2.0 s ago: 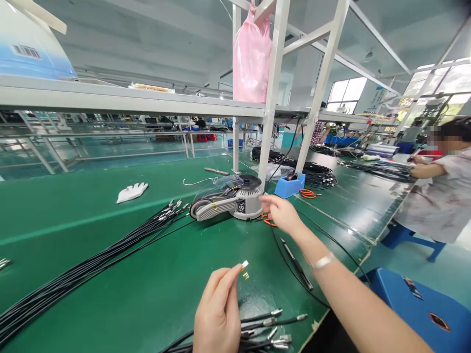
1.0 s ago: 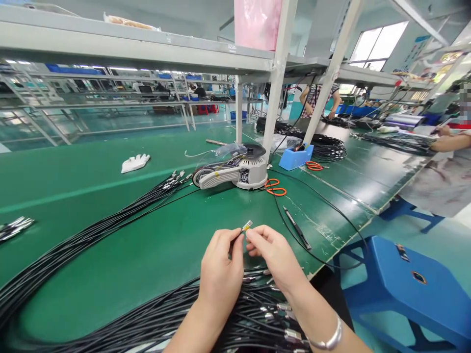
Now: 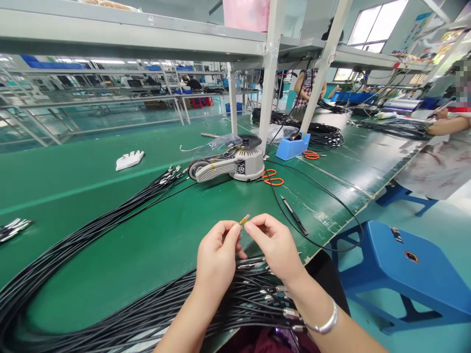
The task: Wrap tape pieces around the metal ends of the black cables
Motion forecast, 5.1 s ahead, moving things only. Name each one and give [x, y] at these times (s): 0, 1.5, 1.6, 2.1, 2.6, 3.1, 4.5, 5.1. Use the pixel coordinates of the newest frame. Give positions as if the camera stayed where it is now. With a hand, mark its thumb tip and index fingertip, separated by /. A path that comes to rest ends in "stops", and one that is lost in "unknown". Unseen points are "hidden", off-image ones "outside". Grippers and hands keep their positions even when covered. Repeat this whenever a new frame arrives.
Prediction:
black cable with metal end: [241, 224] [246, 219] [245, 218] [245, 222] [244, 225] [244, 225] [251, 253] [265, 238]
small yellow tape piece: [243, 222] [248, 223] [247, 223] [248, 223] [246, 224] [246, 223] [253, 253] [266, 237]
left hand: [240, 225]/[241, 235] [239, 233]/[247, 217] [238, 233]/[247, 217] [240, 228]/[245, 229] [243, 226]/[245, 233] [244, 227]/[245, 236] [257, 258]/[250, 276] [268, 243]/[270, 248]
right hand: [247, 225]/[248, 232] [252, 228]/[250, 234] [252, 228]/[250, 235] [251, 229]/[251, 236] [251, 228]/[251, 235] [251, 229]/[248, 236] [256, 252]/[255, 249] [269, 233]/[271, 239]

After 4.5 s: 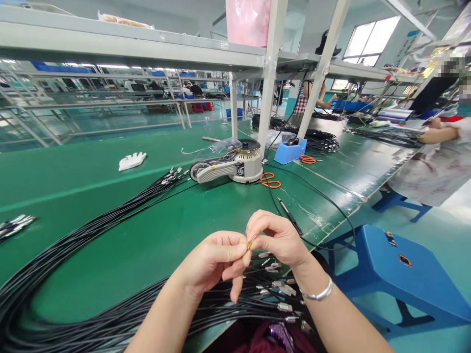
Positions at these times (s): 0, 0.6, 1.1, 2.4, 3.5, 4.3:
black cable with metal end: [248, 245] [262, 234] [267, 243] [268, 249] [274, 252] hidden
small yellow tape piece: [249, 245] [262, 233] hidden [271, 248] hidden hidden
left hand: [253, 248]/[247, 266] [264, 238]/[266, 244] [266, 242]/[270, 255] [271, 253]/[270, 260] [274, 253]/[272, 267] [228, 268]/[226, 242]
right hand: [253, 244]/[252, 243] [265, 229]/[267, 236] [269, 236]/[269, 241] [276, 245]/[275, 248] [281, 250]/[280, 254] [337, 284]/[323, 281]

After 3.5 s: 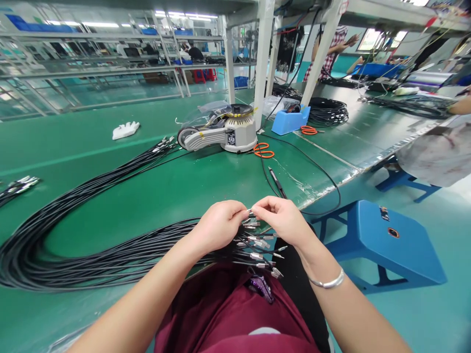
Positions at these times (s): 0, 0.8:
left hand: [248, 212]/[246, 225] [201, 222]/[204, 202]
right hand: [254, 210]/[254, 215] [304, 240]/[294, 239]

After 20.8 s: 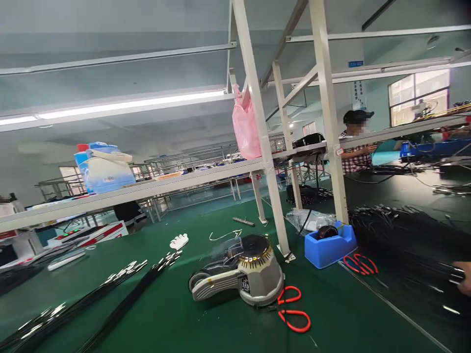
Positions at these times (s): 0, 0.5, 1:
large bundle of black cables: hidden [432, 242] [418, 236]

